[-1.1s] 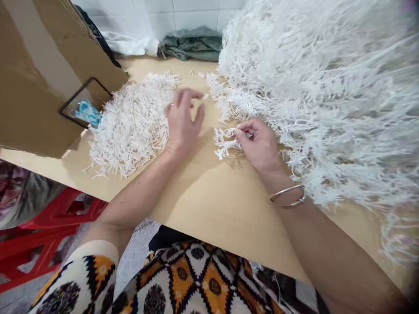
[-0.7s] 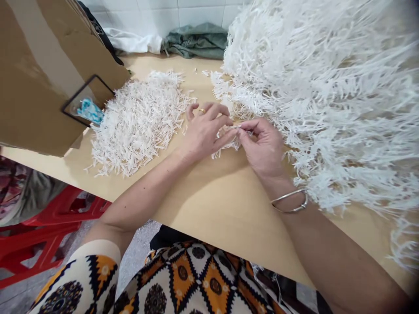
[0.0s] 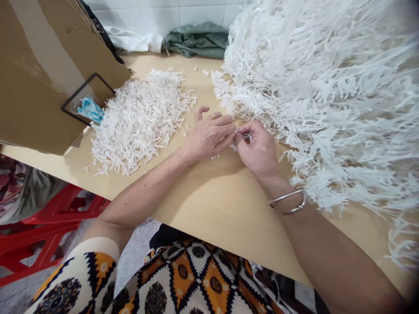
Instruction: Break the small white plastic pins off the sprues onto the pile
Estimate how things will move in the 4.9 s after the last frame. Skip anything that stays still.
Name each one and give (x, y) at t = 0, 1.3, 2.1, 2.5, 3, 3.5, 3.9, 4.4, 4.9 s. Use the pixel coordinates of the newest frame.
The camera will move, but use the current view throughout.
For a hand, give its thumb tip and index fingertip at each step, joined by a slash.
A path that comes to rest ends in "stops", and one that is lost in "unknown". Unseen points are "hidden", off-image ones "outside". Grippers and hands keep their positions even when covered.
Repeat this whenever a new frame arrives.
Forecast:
white branched plastic sprue: (234, 140) (226, 136) (234, 143) (236, 138) (240, 129) (238, 133) (238, 136) (234, 140) (250, 142)
left hand: (234, 131)/(227, 138) (183, 93)/(174, 84) (242, 128)/(239, 125) (236, 120)/(228, 123) (233, 122)/(230, 119) (234, 120)/(232, 121) (236, 124)/(234, 122) (242, 130)/(234, 136) (247, 115)/(239, 123)
right hand: (236, 134)/(240, 135) (239, 130)/(241, 128) (243, 128)/(252, 119) (249, 124)/(252, 116) (239, 133)/(246, 122) (239, 128)/(239, 125) (238, 128)/(238, 128) (243, 130)/(242, 134) (249, 125)/(254, 131)

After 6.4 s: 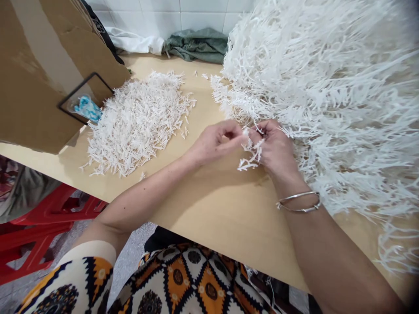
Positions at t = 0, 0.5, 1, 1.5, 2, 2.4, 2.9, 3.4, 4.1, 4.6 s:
white branched plastic sprue: (251, 148) (241, 143) (235, 146) (237, 144) (238, 148) (258, 140) (236, 140) (240, 148) (243, 146) (247, 147)
left hand: (246, 137)/(234, 143) (238, 137)/(236, 130) (239, 138)/(230, 142) (244, 142)/(227, 144) (248, 143)/(230, 145) (267, 162)/(251, 163) (208, 111)/(200, 101) (238, 139)/(232, 142) (190, 109)/(181, 98) (226, 139)/(227, 132)
right hand: (246, 131)/(250, 133) (240, 132)/(244, 130) (234, 135)/(238, 134) (236, 134)/(240, 135) (237, 131)/(244, 134) (255, 122)/(261, 126) (243, 128)/(252, 128) (240, 128)/(248, 130) (249, 127)/(257, 129) (253, 125)/(261, 127)

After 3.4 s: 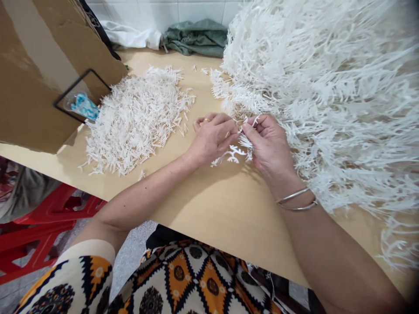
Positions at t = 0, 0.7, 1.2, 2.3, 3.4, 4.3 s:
white branched plastic sprue: (241, 144) (245, 142) (249, 143) (245, 146) (249, 132) (234, 145)
left hand: (239, 135)/(233, 138) (190, 104)/(180, 93) (227, 135)/(228, 128) (248, 145)/(243, 132) (257, 180)/(253, 159) (239, 123)/(227, 127)
right hand: (241, 123)/(249, 126) (251, 122)/(258, 124) (255, 120)/(263, 122) (246, 123)/(251, 125) (255, 117)/(261, 112) (234, 133)/(237, 131)

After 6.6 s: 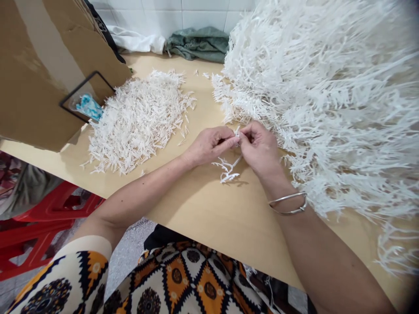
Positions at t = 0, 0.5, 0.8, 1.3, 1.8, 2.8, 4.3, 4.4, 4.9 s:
white branched plastic sprue: (232, 157) (253, 155) (234, 139) (231, 139) (229, 144) (229, 147) (227, 142) (227, 142) (228, 148)
left hand: (245, 138)/(230, 149) (264, 152)/(249, 162) (231, 120)/(231, 129) (200, 103)/(183, 83) (243, 143)/(245, 119) (240, 137)/(226, 146) (187, 102)/(167, 89) (191, 101)/(171, 85) (240, 132)/(234, 130)
right hand: (237, 135)/(240, 139) (252, 126)/(256, 132) (243, 130)/(245, 130) (243, 129)/(246, 125) (236, 131)/(240, 130) (235, 136)/(237, 135) (237, 134)/(245, 130) (237, 134)/(245, 130) (230, 133)/(237, 133)

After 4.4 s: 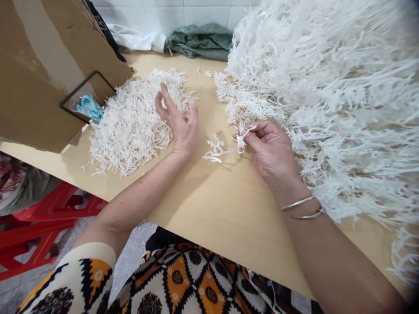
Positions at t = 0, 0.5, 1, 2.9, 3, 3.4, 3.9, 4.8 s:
white branched plastic sprue: (230, 144) (232, 150) (261, 160) (240, 149) (240, 149) (241, 157) (243, 143) (234, 141)
left hand: (194, 102)/(173, 85) (246, 134)/(238, 131) (261, 145)/(253, 146) (245, 131)/(230, 138) (243, 129)/(230, 137) (246, 134)/(231, 144) (235, 120)/(224, 126) (243, 133)/(232, 143)
right hand: (241, 135)/(250, 131) (234, 135)/(241, 135) (253, 131)/(263, 129) (255, 130)/(259, 128) unknown

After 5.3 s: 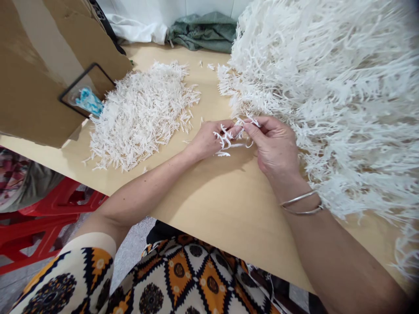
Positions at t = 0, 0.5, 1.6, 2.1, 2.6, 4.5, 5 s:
white branched plastic sprue: (236, 136) (249, 150) (256, 147) (250, 127) (236, 182) hidden hidden
left hand: (251, 127)/(228, 141) (260, 141)/(242, 153) (259, 147)/(249, 156) (207, 103)/(192, 85) (226, 117)/(225, 111) (212, 68)/(228, 98) (259, 213)/(262, 200)
right hand: (244, 124)/(245, 122) (252, 122)/(258, 127) (255, 124)/(264, 124) (266, 111)/(271, 116) (216, 165)/(221, 169) (319, 124)/(320, 95) unknown

